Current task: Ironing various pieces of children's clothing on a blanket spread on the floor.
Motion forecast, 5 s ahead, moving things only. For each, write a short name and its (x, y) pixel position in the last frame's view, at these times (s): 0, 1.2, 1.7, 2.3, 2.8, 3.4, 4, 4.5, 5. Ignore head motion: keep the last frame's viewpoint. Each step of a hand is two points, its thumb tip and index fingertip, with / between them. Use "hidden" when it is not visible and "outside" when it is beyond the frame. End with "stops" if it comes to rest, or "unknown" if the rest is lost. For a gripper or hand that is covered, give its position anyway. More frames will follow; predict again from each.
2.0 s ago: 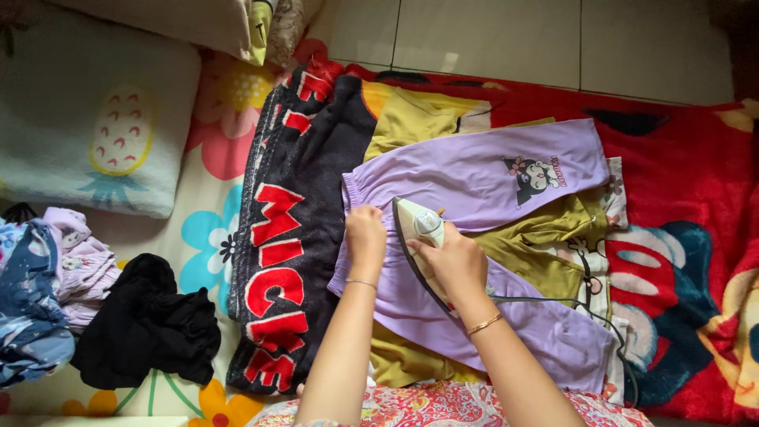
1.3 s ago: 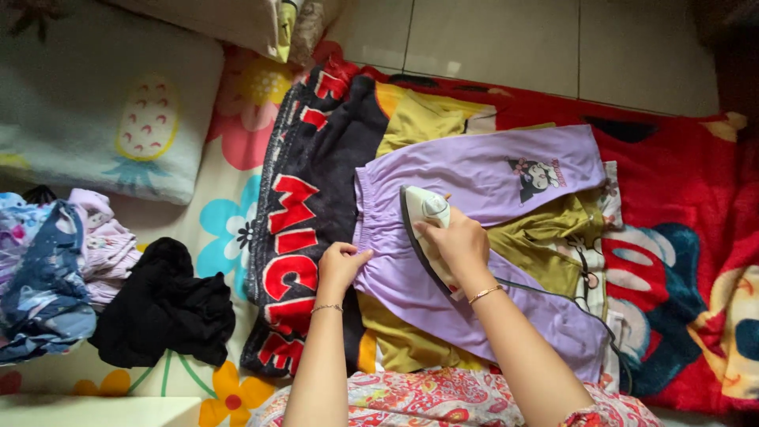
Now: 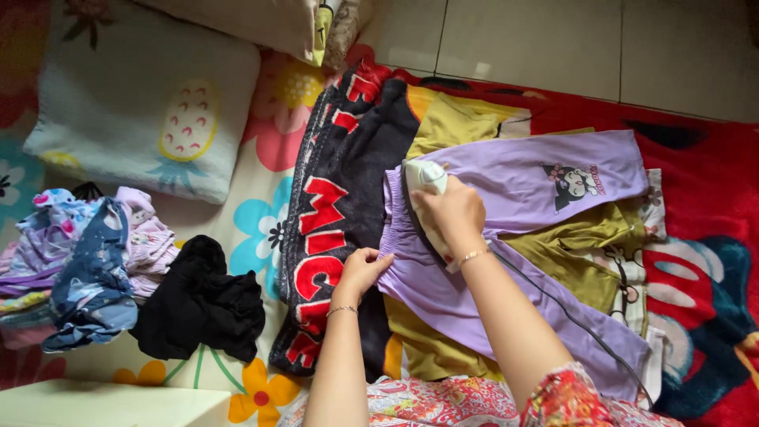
white electric clothes iron: (432, 210) (428, 233) (427, 226) (436, 261) (422, 211) (432, 237) (437, 236) (429, 214) (431, 246)
right hand: (414, 194)/(440, 187) (407, 219)/(430, 210) (410, 210)/(434, 206) (418, 250)/(443, 247) (403, 196)/(427, 194) (415, 223)/(441, 220) (418, 223)/(439, 215) (411, 199)/(436, 194) (413, 236)/(442, 230)

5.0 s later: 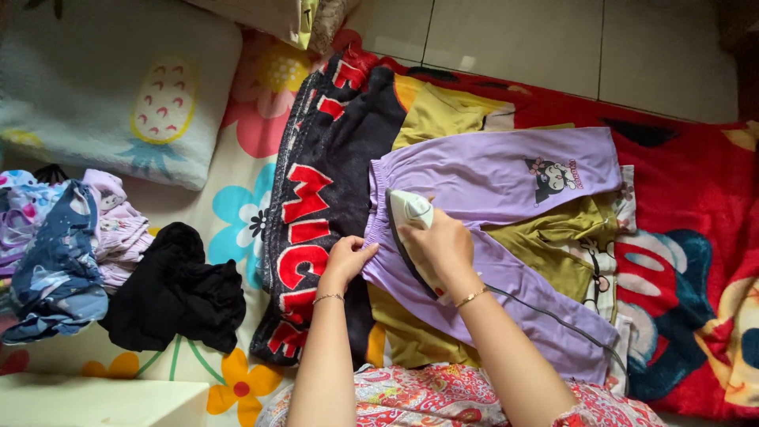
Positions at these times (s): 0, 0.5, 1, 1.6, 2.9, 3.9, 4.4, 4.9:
white electric clothes iron: (417, 238) (406, 200) (422, 232) (428, 216) (433, 266) (430, 280) (423, 288) (431, 302)
left hand: (377, 246)/(370, 247) (380, 248)/(372, 248) (379, 248)/(371, 247) (379, 249)/(373, 249) (377, 263)/(363, 263) (368, 266)/(364, 258) (362, 264)/(362, 255) (363, 260)/(364, 254)
right hand: (400, 228)/(429, 223) (385, 187)/(412, 180) (405, 220)/(431, 216) (410, 200)/(436, 198) (421, 265)/(439, 248) (418, 290)/(431, 262) (409, 296)/(429, 272) (409, 317)/(432, 296)

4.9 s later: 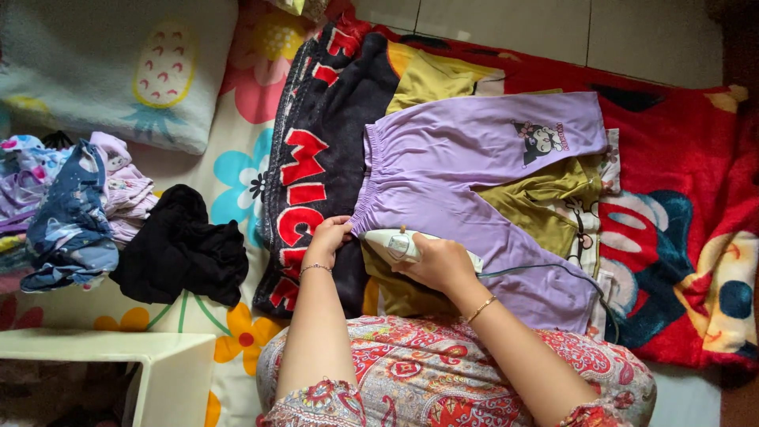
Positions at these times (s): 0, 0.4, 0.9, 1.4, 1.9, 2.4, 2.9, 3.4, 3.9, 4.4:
white electric clothes iron: (415, 254) (448, 261) (445, 260) (433, 259) (466, 251) (445, 218) (415, 204) (410, 205) (432, 185) (436, 249)
right hand: (394, 268)/(417, 249) (430, 272)/(447, 250) (425, 270)/(451, 252) (416, 271)/(435, 250) (447, 243)/(468, 236) (425, 213)/(449, 201) (399, 208)/(418, 190) (395, 205)/(416, 190) (416, 170)/(434, 174) (419, 244)/(442, 236)

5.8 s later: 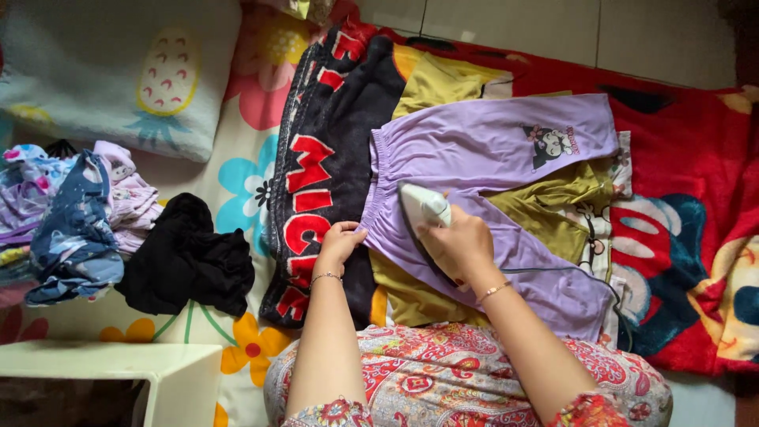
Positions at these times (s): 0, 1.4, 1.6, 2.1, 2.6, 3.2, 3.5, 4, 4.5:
white electric clothes iron: (433, 228) (444, 252) (448, 258) (446, 239) (452, 224) (451, 252) (440, 232) (430, 240) (422, 237)
right hand: (421, 225)/(440, 212) (428, 250)/(450, 234) (434, 257)/(456, 242) (426, 232)/(450, 227) (434, 216)/(458, 216) (436, 246)/(462, 240) (431, 229)/(444, 212) (421, 243)/(437, 224) (408, 245)/(422, 218)

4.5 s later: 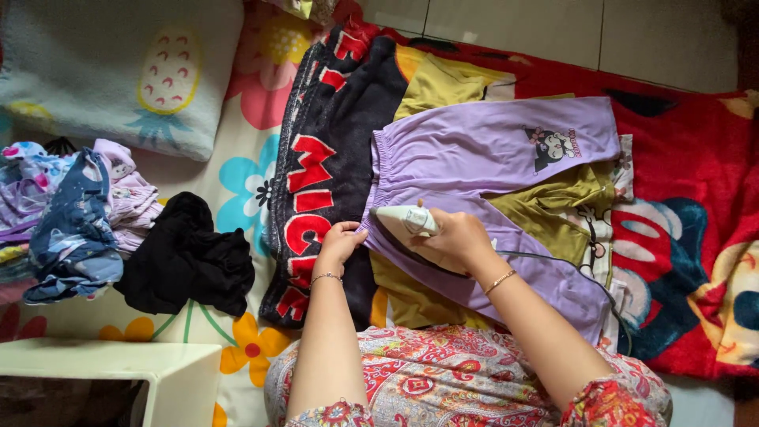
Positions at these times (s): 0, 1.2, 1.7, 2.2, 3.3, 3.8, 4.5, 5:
white electric clothes iron: (423, 236) (444, 250) (425, 239) (445, 240) (432, 239) (427, 239) (465, 241) (464, 251)
right hand: (410, 244)/(423, 218) (430, 257)/(446, 236) (414, 246)/(428, 222) (430, 242)/(445, 224) (424, 246)/(435, 220) (416, 245)/(431, 224) (449, 236)/(470, 227) (450, 254)/(466, 236)

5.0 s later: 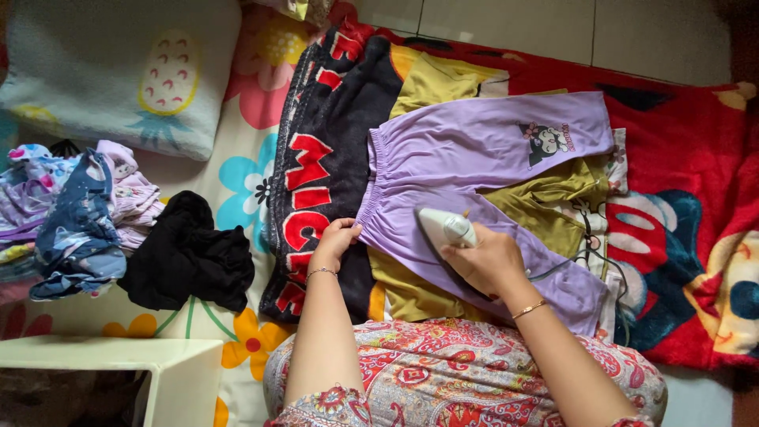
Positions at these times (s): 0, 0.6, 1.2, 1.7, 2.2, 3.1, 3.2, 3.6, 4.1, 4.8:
white electric clothes iron: (459, 246) (433, 252) (452, 256) (478, 262) (446, 239) (475, 263) (486, 252) (497, 262) (528, 253) (600, 254)
left hand: (362, 227)/(360, 223) (360, 225)/(358, 221) (361, 225)/(360, 221) (358, 224)/(357, 220) (357, 225)/(356, 222) (352, 225)/(349, 222) (352, 225)/(350, 222) (352, 224)/(351, 221) (380, 189)/(370, 180) (600, 274)/(586, 240)
right hand: (445, 249)/(461, 231) (421, 264)/(430, 238) (440, 264)/(453, 236) (463, 271)/(483, 251) (433, 237)/(454, 224) (461, 271)/(480, 251) (472, 252)/(500, 246) (483, 261)/(507, 249) (533, 242)/(536, 254) (647, 267)/(602, 244)

